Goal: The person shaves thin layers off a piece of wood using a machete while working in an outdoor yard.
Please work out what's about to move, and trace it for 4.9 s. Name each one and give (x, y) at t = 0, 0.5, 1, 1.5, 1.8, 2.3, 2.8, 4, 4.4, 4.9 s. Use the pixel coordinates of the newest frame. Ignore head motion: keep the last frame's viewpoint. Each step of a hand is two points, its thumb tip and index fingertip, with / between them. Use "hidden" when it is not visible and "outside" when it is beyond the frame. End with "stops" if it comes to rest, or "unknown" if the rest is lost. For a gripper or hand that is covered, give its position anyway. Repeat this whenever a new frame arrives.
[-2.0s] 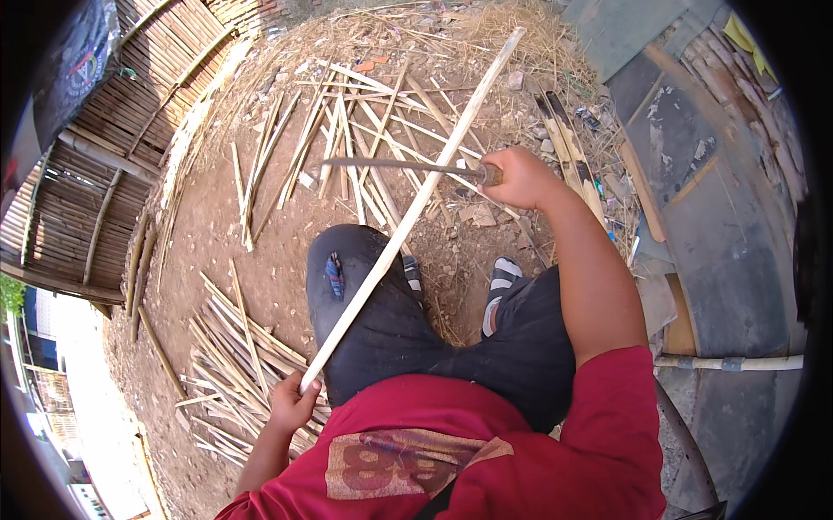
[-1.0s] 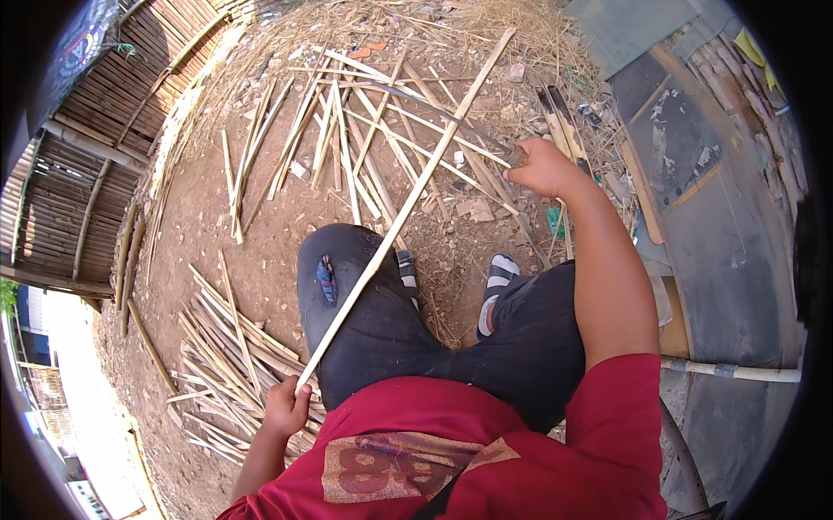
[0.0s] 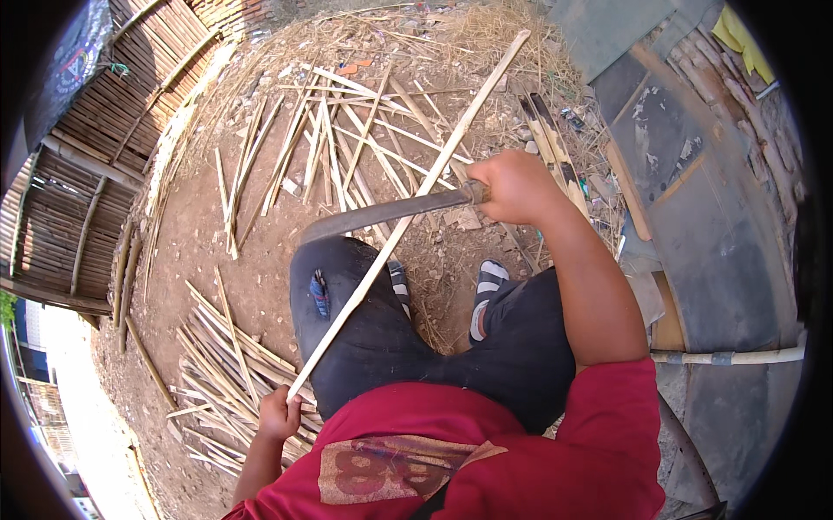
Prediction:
machete with wooden handle: (410, 207) (431, 237) (475, 150) (584, 76) (622, 44) (619, 99) (642, 188) (619, 203) (541, 262) (524, 258)
pale shaved bamboo strip: (409, 214) (398, 192) (374, 195) (360, 246) (249, 236) (153, 372) (157, 347) (192, 314) (244, 292) (244, 292)
left hand: (299, 391)/(290, 401) (301, 398)/(291, 399) (303, 398)/(292, 397) (307, 397)/(295, 396) (285, 401)/(283, 408) (279, 434)/(270, 441) (274, 421)/(264, 419) (272, 396)/(274, 398) (262, 416)/(263, 419) (257, 418)/(255, 422)
right hand: (491, 199)/(479, 177) (521, 215)/(516, 195) (538, 179)/(539, 164) (595, 118)/(605, 107) (613, 110)/(627, 120) (620, 166)/(631, 175) (622, 249)/(630, 261) (603, 248)/(611, 252) (552, 272)/(561, 264) (542, 284)/(544, 279)

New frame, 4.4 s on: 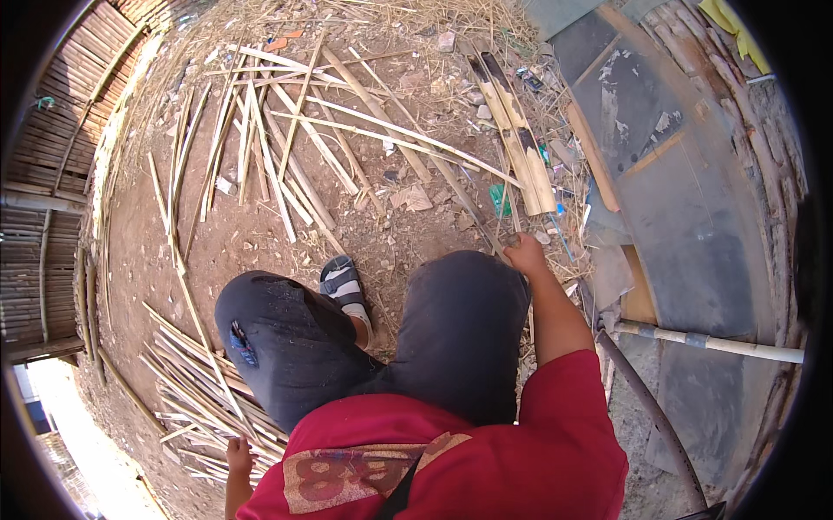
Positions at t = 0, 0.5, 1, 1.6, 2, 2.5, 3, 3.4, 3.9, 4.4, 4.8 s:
machete with wooden handle: (492, 238) (474, 231) (519, 186) (618, 152) (609, 131) (470, 104) (397, 66) (300, 265) (342, 135) (350, 117) (358, 119)
bamboo strip with gray bark: (475, 217) (475, 217) (518, 229) (585, 177) (549, 170) (427, 221) (341, 177) (280, 225) (306, 235) stops
left hand: (242, 436)/(244, 438) (238, 444)/(238, 446) (231, 413)/(235, 414) (185, 322)/(178, 307) (252, 113)/(227, 32) (239, 250)/(205, 205) (229, 364)/(221, 378) (264, 410)/(263, 424) (271, 412)/(269, 421) stops
right hand: (505, 249)/(514, 238) (495, 258)/(497, 251) (526, 240)/(528, 235) (592, 214)/(597, 211) (605, 241)/(610, 233) (576, 268)/(577, 256) (550, 135)/(551, 95) (387, 239)/(377, 220) (415, 179)/(411, 153) (422, 166)/(418, 138) (430, 159)/(426, 129)

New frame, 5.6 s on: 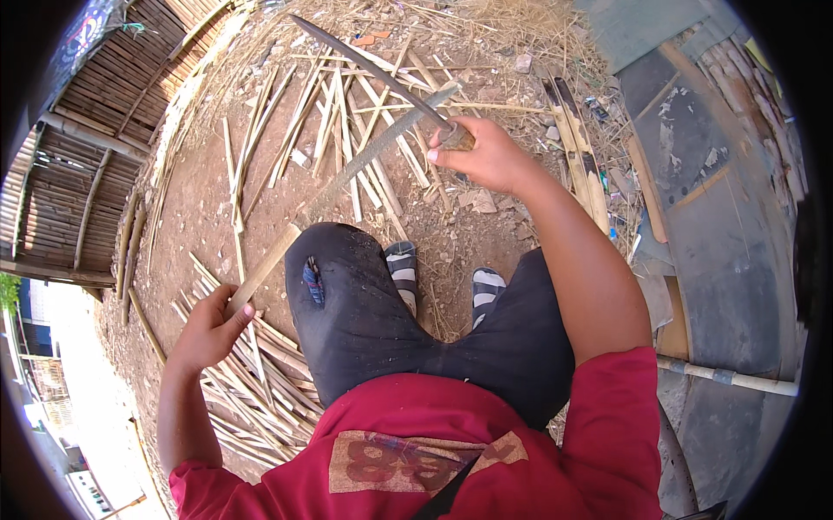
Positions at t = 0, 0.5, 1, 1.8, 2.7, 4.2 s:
machete with wooden handle: (391, 83) (333, 125) (326, 170) (334, 162) (417, 161) (412, 163)
bamboo strip with gray bark: (325, 195) (306, 182) (300, 207) (283, 197) (300, 116) (297, 126)
left hand: (255, 305)/(247, 301) (240, 229)/(226, 197) (236, 214)/(234, 193) (139, 235)/(166, 157) (183, 78)/(238, 64) (217, 66)/(218, 82)
right hand: (431, 160)/(442, 134) (345, 178)/(353, 159) (339, 214)/(341, 202) (351, 203)/(352, 195) (412, 184)/(428, 182) (411, 197)/(423, 192)

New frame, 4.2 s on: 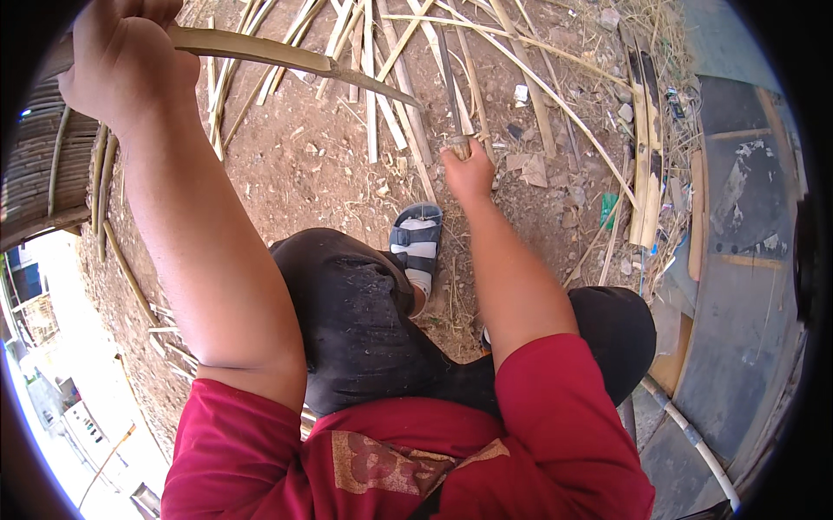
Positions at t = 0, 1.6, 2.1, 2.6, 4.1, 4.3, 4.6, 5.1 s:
machete with wooden handle: (454, 104) (453, 88) (452, 138) (453, 146) (472, 81) (458, 159) (464, 136) (457, 168)
bamboo strip with gray bark: (286, 56) hidden (301, 51) hidden hidden hidden (301, 61) (308, 67)
right hand: (446, 152)/(462, 144) (449, 145)/(462, 134) (449, 176)/(459, 173) (451, 171)/(466, 163) (453, 124)/(465, 112) (455, 185)/(465, 174) (451, 169)/(456, 165) (459, 205)/(469, 195)

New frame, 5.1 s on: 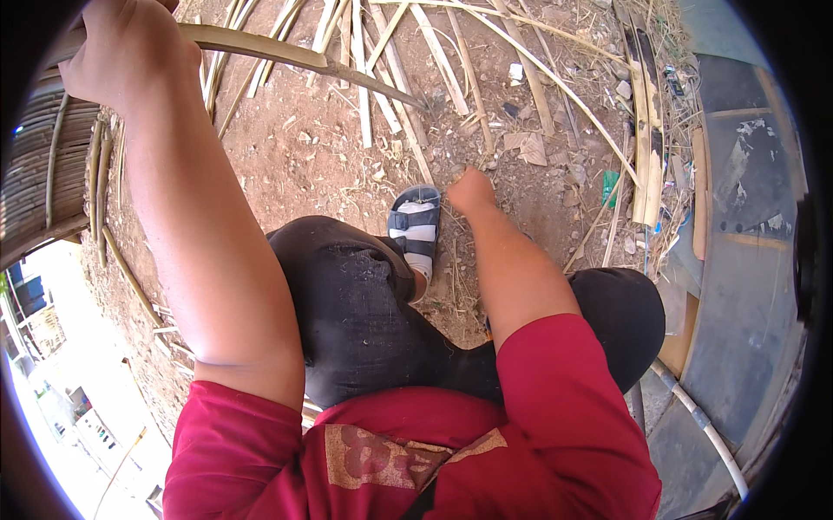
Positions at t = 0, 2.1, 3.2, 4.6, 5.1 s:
machete with wooden handle: (452, 149) (448, 86) (456, 132) (440, 103) (456, 142)
bamboo strip with gray bark: (286, 53) hidden (288, 41) (288, 38) (301, 37)
right hand: (455, 187)/(465, 176) (449, 135)/(463, 120) (445, 164)/(446, 164) (438, 150)/(452, 141) (449, 173)/(463, 167)

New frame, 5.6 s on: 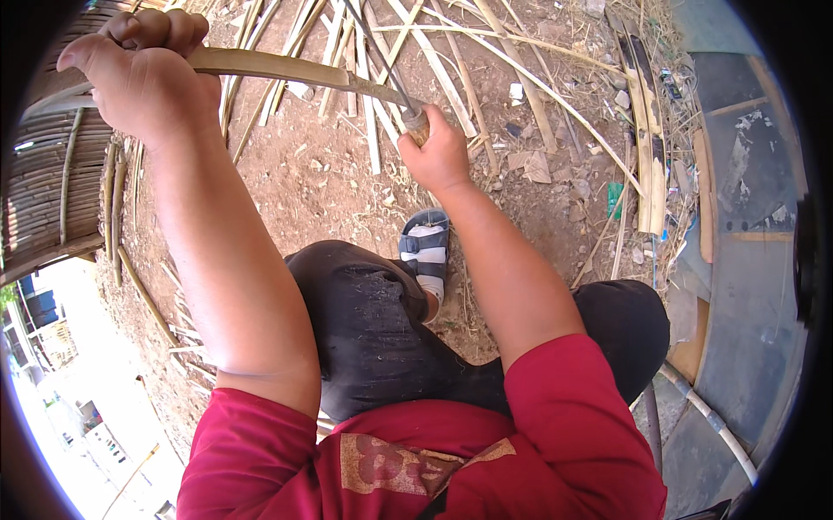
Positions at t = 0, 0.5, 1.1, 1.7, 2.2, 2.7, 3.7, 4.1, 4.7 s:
machete with wooden handle: (391, 71) (388, 98) (613, 36) hidden (787, 218) (779, 198) hidden (653, 31) (588, 48)
bamboo strip with gray bark: (308, 71) (304, 71) (199, 99) (293, 491) (561, 279) (507, 232) (459, 110) outside (575, 19)
right hand: (407, 138)/(416, 121) (406, 155)/(418, 137) (554, 38)/(547, 52) (770, 145)/(771, 157) (754, 177)/(759, 184) (742, 161)/(748, 166) (742, 206)/(731, 184) (635, 184)/(634, 152) (612, 199)/(613, 166)

